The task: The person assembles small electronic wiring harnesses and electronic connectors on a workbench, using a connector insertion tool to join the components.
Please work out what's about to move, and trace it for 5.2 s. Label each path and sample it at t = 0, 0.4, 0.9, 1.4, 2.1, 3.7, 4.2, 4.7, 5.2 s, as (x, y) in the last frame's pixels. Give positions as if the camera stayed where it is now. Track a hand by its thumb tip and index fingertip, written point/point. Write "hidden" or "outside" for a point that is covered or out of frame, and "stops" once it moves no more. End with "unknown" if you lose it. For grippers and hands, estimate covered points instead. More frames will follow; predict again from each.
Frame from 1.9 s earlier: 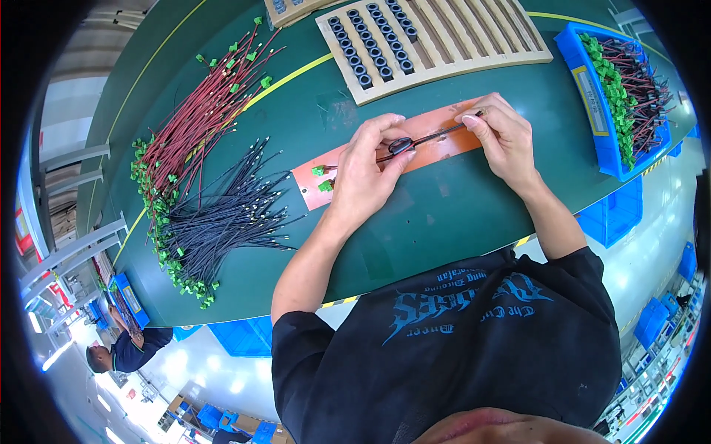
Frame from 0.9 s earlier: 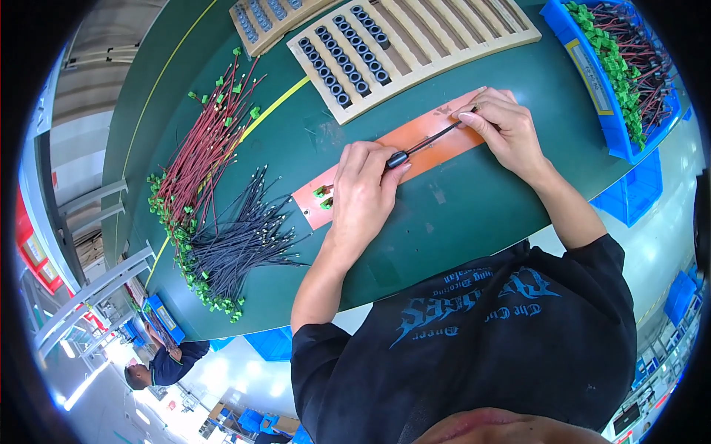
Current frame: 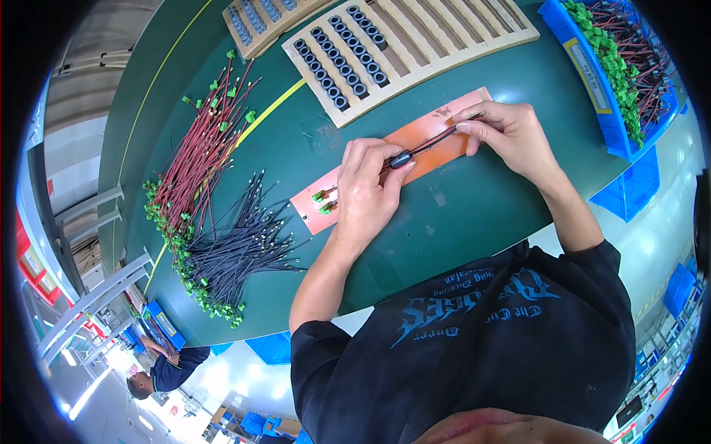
red and black wire harness with ferrite core: (400, 160) (402, 156) (407, 151) (408, 152) (412, 152) (421, 145) (421, 144) (401, 156) (416, 139)
left hand: (406, 164)/(398, 154) (408, 160)/(399, 151) (412, 156)/(405, 147) (413, 159)/(407, 147) (415, 157)/(410, 145) (423, 153)/(419, 137) (398, 163)/(382, 128) (392, 157)/(387, 131) (391, 151)/(381, 123)
right hand: (463, 120)/(458, 121) (457, 122)/(450, 124) (463, 117)/(458, 117) (465, 122)/(464, 120) (460, 124)/(458, 120) (471, 116)/(475, 117) (456, 139)/(452, 97) (421, 164)/(426, 153) (422, 151)/(417, 134)

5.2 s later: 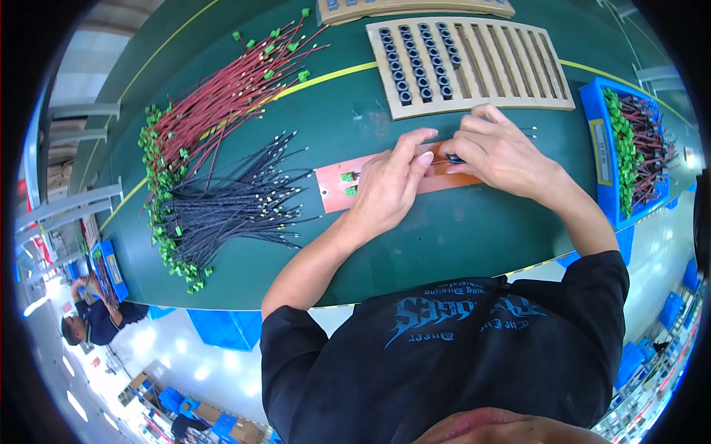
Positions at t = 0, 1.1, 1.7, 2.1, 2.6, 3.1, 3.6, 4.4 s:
red and black wire harness with ferrite core: (453, 159) (440, 167) (438, 166) (439, 169) (436, 165) (436, 162) (438, 167) (435, 179)
left hand: (427, 161)/(427, 134) (447, 179)/(454, 151) (441, 172)/(447, 152) (439, 173)/(446, 156) (441, 167)/(445, 146) (434, 167)/(441, 150) (441, 175)/(444, 155) (440, 185)/(442, 161)
right hand: (454, 171)/(456, 155) (505, 135)/(480, 135) (501, 125)/(480, 131) (503, 129)/(476, 127) (497, 132)/(479, 140) (498, 125)/(478, 130) (506, 134)/(486, 141) (481, 161)/(456, 156)

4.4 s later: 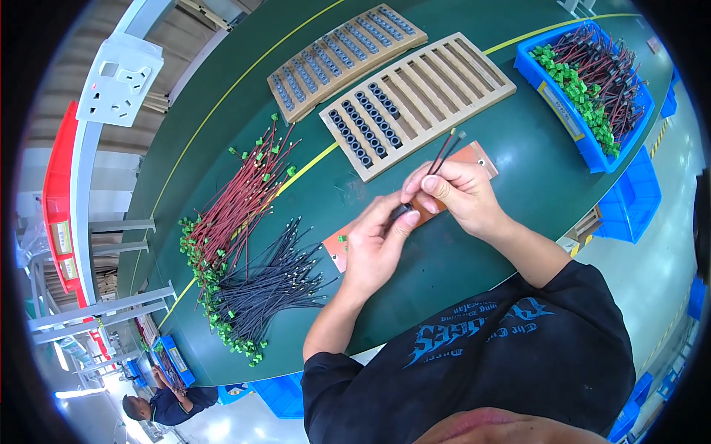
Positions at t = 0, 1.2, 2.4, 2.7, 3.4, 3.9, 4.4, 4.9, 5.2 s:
red and black wire harness with ferrite core: (401, 211) (648, 118) hidden hidden hidden hidden hidden hidden hidden
red and black wire pair with green connectors: hidden hidden hidden hidden (184, 216) (131, 249) (253, 244) (179, 255) (119, 292)
left hand: (411, 214)/(408, 194) (445, 246)/(449, 223) (328, 219)/(325, 212) (225, 215)/(219, 204) (186, 216)/(184, 216) (106, 264)/(107, 265) (253, 247)/(250, 242) (183, 253)/(180, 246) (116, 285)/(114, 279)
right hand: (426, 180)/(407, 186) (656, 110)/(647, 101) (400, 95)/(405, 85) (399, 94)/(403, 85) (398, 92)/(403, 84) (396, 94)/(402, 85) (396, 93)/(401, 85) (398, 91)/(401, 83) (400, 77)/(395, 69)

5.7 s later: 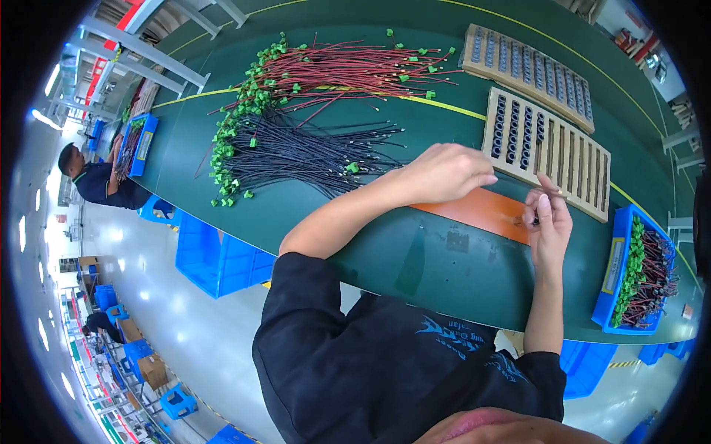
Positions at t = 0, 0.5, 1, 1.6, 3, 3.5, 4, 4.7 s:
red and black wire pair with green connectors: (478, 175) (492, 191) (491, 190) (490, 197) (511, 206) (508, 206) (512, 212) (514, 214)
black cylindrical ferrite core: (537, 221) (539, 216) (546, 214) (549, 212) (532, 210) (489, 202) (495, 209) (498, 211)
left hand: (494, 180)/(487, 177) (487, 196)/(484, 192) (488, 193)/(487, 188) (484, 200)/(482, 197) (462, 198)/(463, 193) (414, 197)/(429, 174) (416, 189)/(429, 180) (421, 188)/(429, 185)
right hand: (542, 195)/(538, 176) (542, 205)/(561, 184) (555, 209)/(562, 183) (558, 208)/(567, 192) (553, 204)/(526, 197) (507, 193)/(482, 197) (517, 200)/(491, 205) (519, 201)/(493, 207)

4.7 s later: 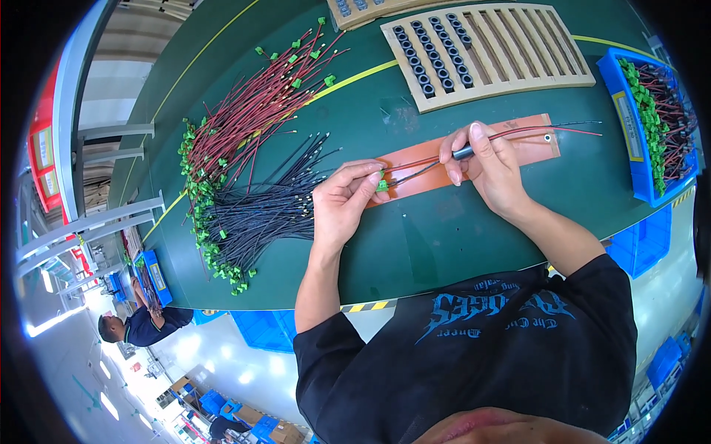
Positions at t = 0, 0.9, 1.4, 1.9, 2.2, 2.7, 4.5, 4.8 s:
red and black wire pair with green connectors: (484, 140) (481, 141) (465, 129) (421, 126) (419, 120) (427, 151) (472, 134) (476, 132)
black cylindrical ferrite core: (462, 153) (455, 153) (444, 145) (453, 146) (452, 139) (453, 165) (472, 134) (474, 134)
left hand: (375, 177)/(382, 167) (386, 189)/(385, 175) (438, 194)/(466, 178) (339, 133)/(340, 115) (343, 120)/(344, 111) (430, 119)/(432, 110) (470, 144)/(460, 143) (470, 148)/(460, 147)
right hand: (480, 125)/(456, 149) (465, 131)/(446, 150) (430, 145)/(431, 149) (434, 142)/(435, 149) (440, 145)/(434, 139) (453, 159)/(449, 148) (487, 125)/(484, 113) (494, 121)/(492, 113)

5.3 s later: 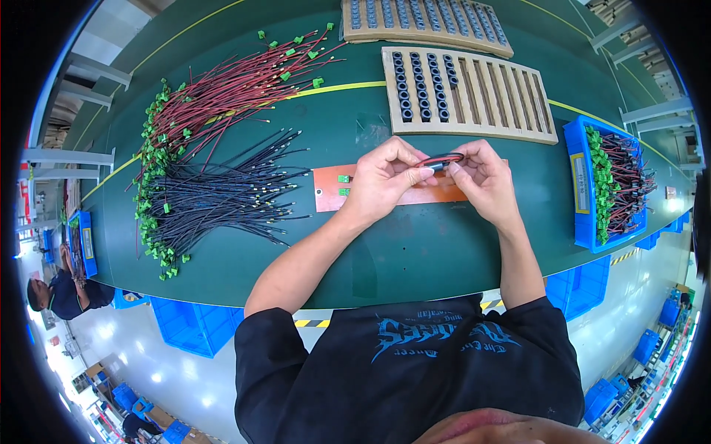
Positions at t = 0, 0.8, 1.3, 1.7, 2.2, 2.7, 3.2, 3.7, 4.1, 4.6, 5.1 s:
red and black wire pair with green connectors: (438, 160) (430, 179) (419, 171) (423, 191) (427, 186) (431, 183) (423, 191) (420, 195) (423, 201) (429, 188) (426, 188)
black cylindrical ferrite core: (435, 166) (425, 166) (422, 174) (414, 197) (414, 198) (414, 198) (414, 199) (419, 196) (421, 205) (425, 187) (425, 188)
left hand: (427, 173)/(418, 171) (419, 174)/(414, 173) (417, 182)/(407, 172) (419, 195)/(418, 181) (437, 182)/(440, 184) (433, 180)/(434, 183) (429, 183)/(430, 181) (406, 198)/(410, 187) (417, 212)/(426, 195) (423, 198)/(426, 189) (415, 193)/(418, 186)
right hand: (450, 167)/(452, 154) (454, 167)/(444, 158) (462, 172)/(462, 168) (475, 169)/(477, 168) (447, 178)/(444, 167) (452, 170)/(437, 172) (445, 175)/(441, 178) (454, 184)/(458, 181) (455, 182)/(463, 186) (473, 177)/(483, 185) (475, 175)/(484, 183)

